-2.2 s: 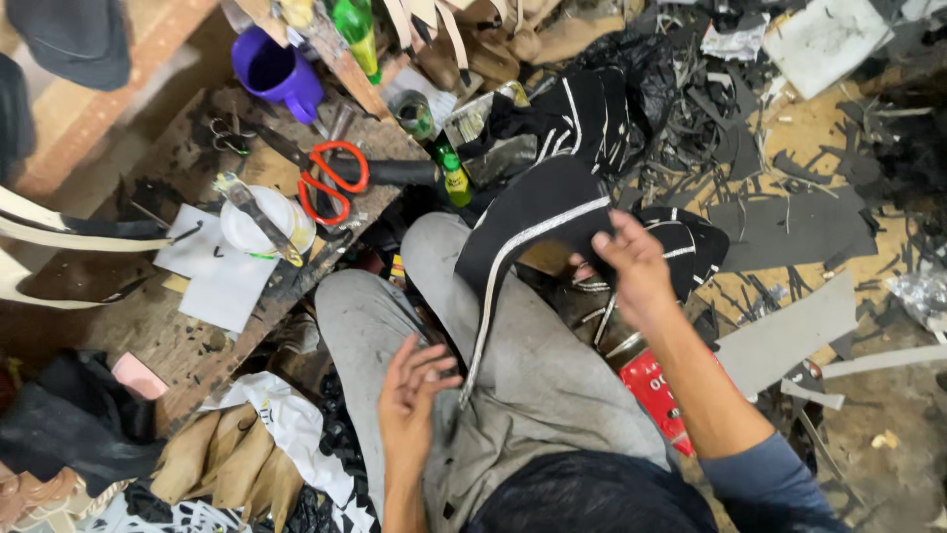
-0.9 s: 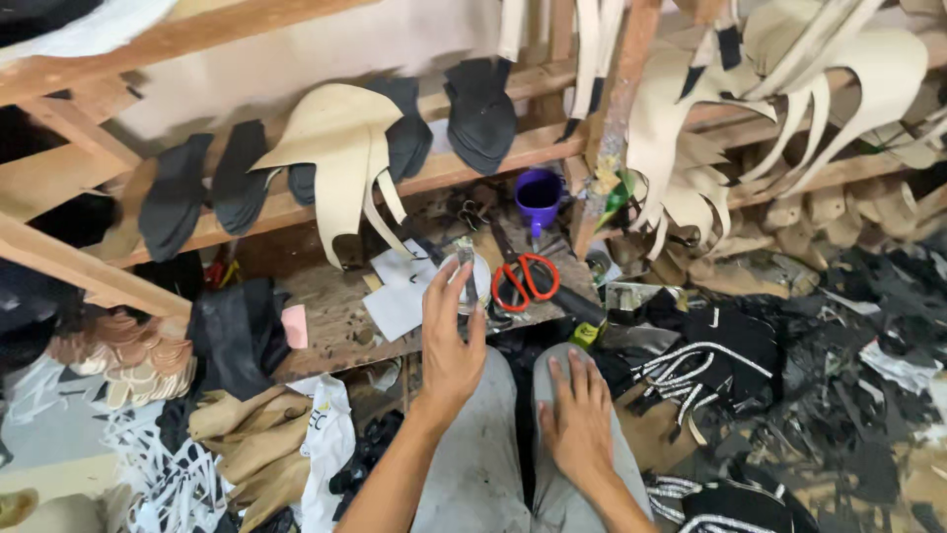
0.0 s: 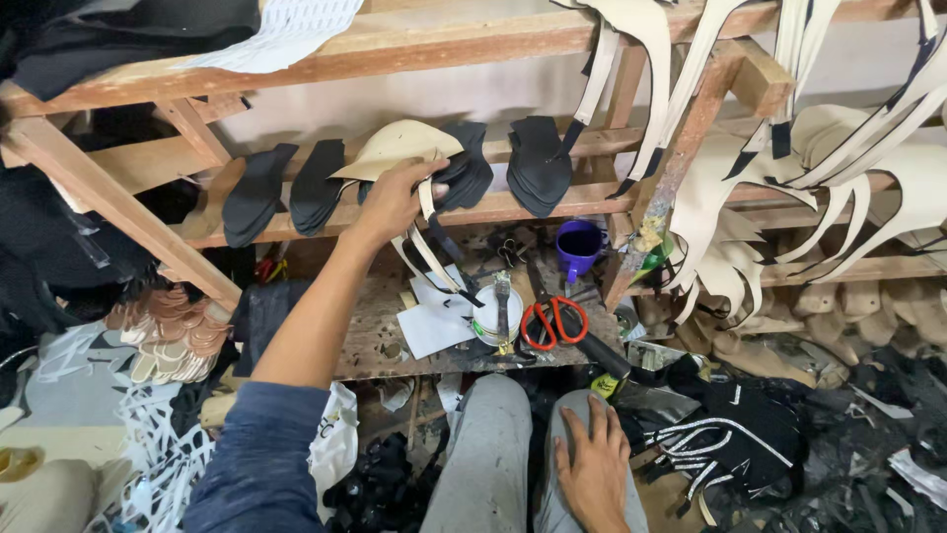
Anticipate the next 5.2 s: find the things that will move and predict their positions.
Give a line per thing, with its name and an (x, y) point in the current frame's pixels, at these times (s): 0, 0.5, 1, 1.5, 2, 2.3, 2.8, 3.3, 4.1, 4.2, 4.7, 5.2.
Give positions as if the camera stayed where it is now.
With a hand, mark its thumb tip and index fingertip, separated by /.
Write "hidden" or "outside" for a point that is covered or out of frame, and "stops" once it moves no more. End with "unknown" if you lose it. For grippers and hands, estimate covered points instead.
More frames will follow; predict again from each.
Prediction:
black rhinestone shoe upper with cream lining: hidden (349, 167) (358, 177) hidden hidden hidden (654, 446) (620, 452) outside outside outside (762, 437)
black rhinestone shoe upper with cream lining: hidden hidden hidden hidden hidden hidden hidden (556, 495) (579, 472) (582, 470) (599, 464) (600, 452)
black rhinestone shoe upper with cream lining: (400, 151) (394, 188) (404, 216) (390, 243) (443, 299) (623, 443) (620, 379) (645, 391) hidden hidden hidden hidden
left hand: (448, 181)/(448, 155) (277, 188)/(289, 162) (292, 208)/(286, 172) (336, 273)/(337, 221) (318, 203)/(312, 176) (495, 499)/(502, 426) (592, 511)/(605, 506) outside/(593, 513) (495, 467)/(522, 484) (499, 463)/(529, 477) (520, 457)/(540, 453) (529, 470)/(539, 450)
right hand: (560, 442)/(566, 404) (561, 443)/(568, 409) (462, 316)/(446, 296) (397, 263)/(388, 255) (463, 343)/(469, 316) (649, 467)/(649, 420) (627, 500)/(608, 462) (655, 500)/(673, 462) outside outside outside (690, 479)/(680, 464)

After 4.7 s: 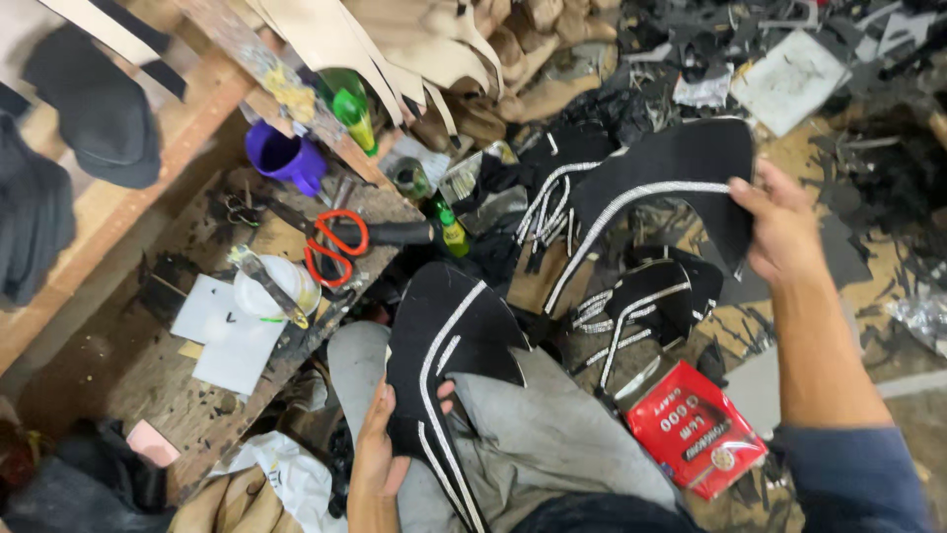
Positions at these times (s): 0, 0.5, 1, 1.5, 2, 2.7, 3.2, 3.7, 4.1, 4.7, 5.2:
black rhinestone shoe upper with cream lining: (673, 178) (562, 171) (562, 171) hidden hidden hidden hidden hidden hidden hidden hidden
black rhinestone shoe upper with cream lining: (448, 326) (440, 318) (475, 281) (580, 137) (560, 173) hidden hidden hidden hidden hidden hidden
black rhinestone shoe upper with cream lining: hidden hidden (426, 360) (446, 329) (449, 330) (579, 168) (572, 157) stops
left hand: (386, 382)/(409, 354) (402, 384)/(406, 353) (382, 377)/(411, 349) (373, 374)/(411, 347) (383, 378)/(411, 349) (396, 373)/(424, 342) (399, 377)/(418, 343) (396, 363)/(399, 331) (295, 329)/(290, 296) (378, 367)/(358, 346) (367, 223)/(342, 186)
right hand: (729, 182)/(726, 154) (534, 257)/(521, 251) (538, 282)/(546, 273) (643, 167)/(639, 147) (523, 289)/(514, 286) (623, 202)/(618, 186) (569, 204)/(572, 188) (449, 354)/(433, 293) (419, 323)/(410, 271) outside outside

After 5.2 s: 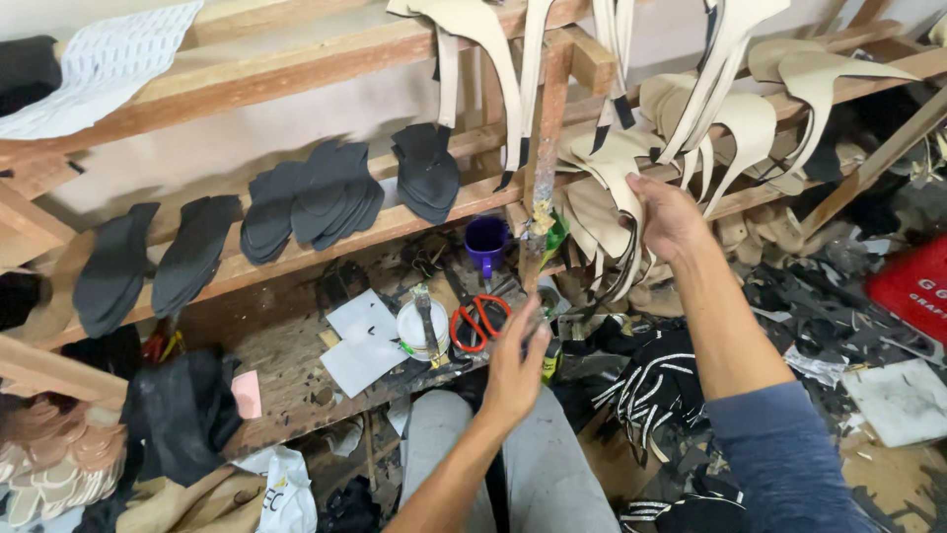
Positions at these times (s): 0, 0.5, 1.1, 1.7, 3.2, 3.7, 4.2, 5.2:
black rhinestone shoe upper with cream lining: (610, 160) (606, 165) (629, 353) (532, 400) hidden hidden hidden hidden
black rhinestone shoe upper with cream lining: (744, 126) (744, 126) (754, 113) (727, 381) hidden hidden hidden hidden
black rhinestone shoe upper with cream lining: (821, 74) (821, 74) (821, 74) (821, 74) (844, 63) outside hidden hidden
black rhinestone shoe upper with cream lining: (772, 59) (772, 59) (772, 59) (772, 59) (772, 59) (772, 59) (783, 87) (474, 402)
left hand: (549, 327)/(537, 294) (613, 173)/(605, 167) (576, 378)/(591, 366) (525, 456)/(537, 423) unknown
right hand: (625, 165)/(611, 167) (678, 176)/(709, 94) (740, 139)/(734, 101) (731, 423)/(722, 366) (847, 78)/(855, 65) (837, 23)/outside (811, 127)/(817, 114) outside/(544, 478)

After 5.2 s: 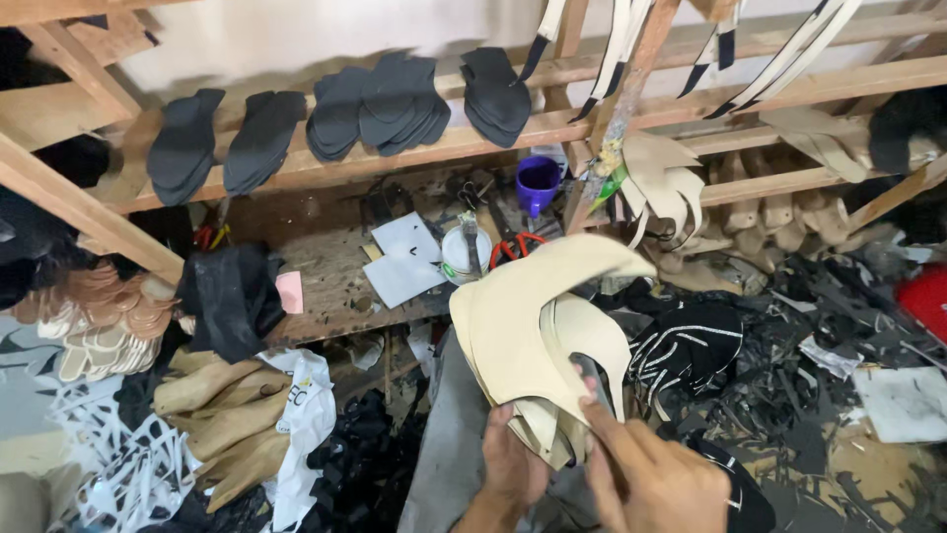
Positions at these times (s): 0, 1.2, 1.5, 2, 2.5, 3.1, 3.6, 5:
black rhinestone shoe upper with cream lining: hidden (573, 340) (543, 379) (645, 324) (707, 336) stops
black rhinestone shoe upper with cream lining: hidden hidden hidden (551, 400) (555, 394) (552, 397) (850, 392) (844, 466)
black rhinestone shoe upper with cream lining: hidden hidden hidden hidden hidden hidden (535, 378) (571, 329)
black rhinestone shoe upper with cream lining: (525, 318) (447, 330) hidden hidden hidden hidden hidden hidden
left hand: (505, 403)/(556, 369) (500, 472)/(479, 414) (465, 440)/(443, 393) (500, 431)/(491, 390) (500, 428)/(488, 386) (510, 430)/(491, 384) (516, 439)/(541, 417) (543, 368)/(518, 309)
right hand: (594, 441)/(588, 390) (664, 415)/(632, 401) (592, 424)/(612, 426) (715, 380)/(715, 371) (761, 369)/(783, 369) (606, 423)/(612, 411) (842, 447)/(859, 438) (870, 531)/(917, 521)

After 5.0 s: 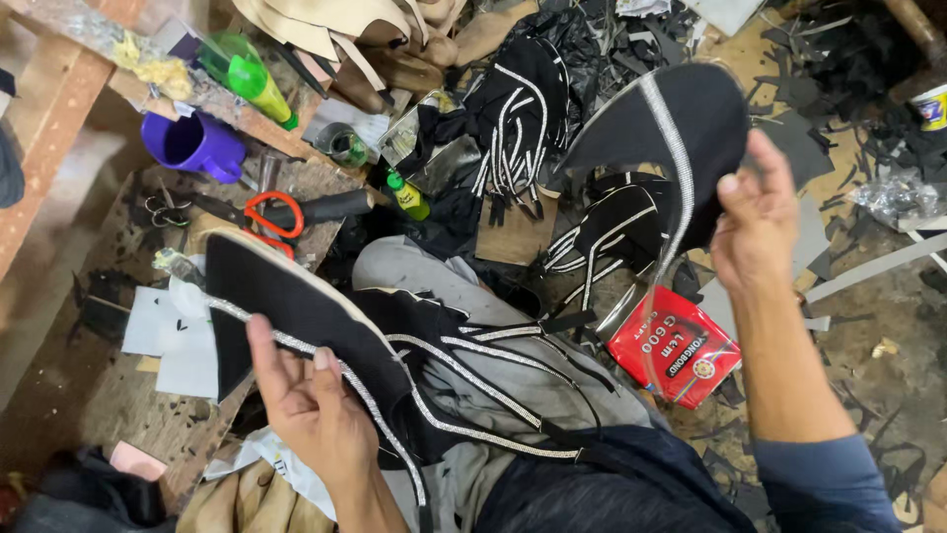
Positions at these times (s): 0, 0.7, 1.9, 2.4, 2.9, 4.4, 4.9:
black rhinestone shoe upper with cream lining: (673, 133) (620, 200) hidden hidden hidden hidden hidden
black rhinestone shoe upper with cream lining: (289, 323) (384, 277) (637, 181) (597, 209) (597, 209) hidden hidden
black rhinestone shoe upper with cream lining: hidden hidden (390, 337) (376, 340) (362, 346) (603, 207) (603, 207)
black rhinestone shoe upper with cream lining: hidden hidden hidden hidden hidden (388, 353) (405, 317)
left hand: (333, 352)/(260, 318) (437, 326)/(378, 272) (311, 393)/(283, 365) (345, 405)/(310, 392) (350, 397)/(309, 388) (361, 393)/(322, 376) (363, 372)/(368, 337)
right hand: (719, 180)/(751, 133) (595, 222)/(580, 211) (691, 198)/(689, 193) (508, 243)/(496, 235) (411, 325)/(401, 295) (560, 239)/(551, 217) (474, 272)/(481, 257)

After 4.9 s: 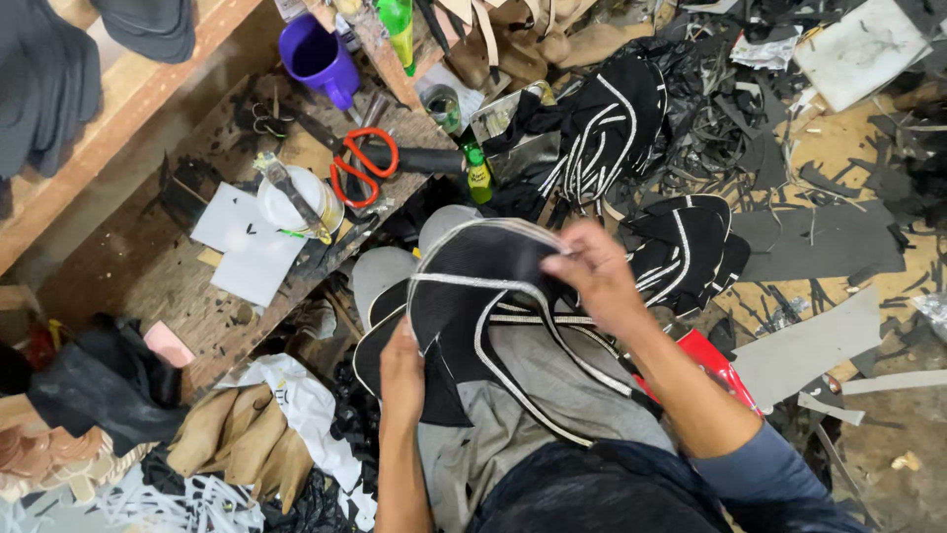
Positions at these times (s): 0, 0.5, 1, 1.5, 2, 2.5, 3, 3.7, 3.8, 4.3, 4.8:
black rhinestone shoe upper with cream lining: (476, 281) (686, 119) (697, 223) (677, 235) (677, 235) (677, 235) (677, 235) (677, 235) (677, 235) (677, 235) hidden
black rhinestone shoe upper with cream lining: hidden (499, 282) (487, 271) (531, 215) (656, 67) (639, 123) (639, 123) (639, 123) (639, 123) hidden hidden
black rhinestone shoe upper with cream lining: hidden (406, 337) (406, 337) (406, 337) (406, 337) (398, 346) (407, 320) (789, 106) (783, 143) (646, 87) (646, 87)
black rhinestone shoe upper with cream lining: hidden hidden hidden hidden (431, 280) (431, 280) (432, 297) (433, 320) (428, 318) (435, 314) (562, 173)
left hand: (409, 324)/(420, 294) (473, 331)/(470, 308) (466, 344)/(446, 299) (445, 327)/(423, 287) (367, 378)/(343, 349) (388, 381)/(373, 365) (388, 363)/(385, 345) (407, 364)/(363, 335) (403, 362)/(375, 336) (401, 352)/(383, 323) (386, 329)/(364, 297)
right hand: (545, 260)/(557, 248) (713, 180)/(728, 174) (729, 236)/(765, 227) (609, 217)/(595, 210) (687, 83)/(689, 90) (572, 194)/(559, 185) (495, 296)/(489, 277) (814, 153)/(813, 136) (805, 173)/(801, 157) (693, 99)/(709, 77) (638, 211)/(640, 200)

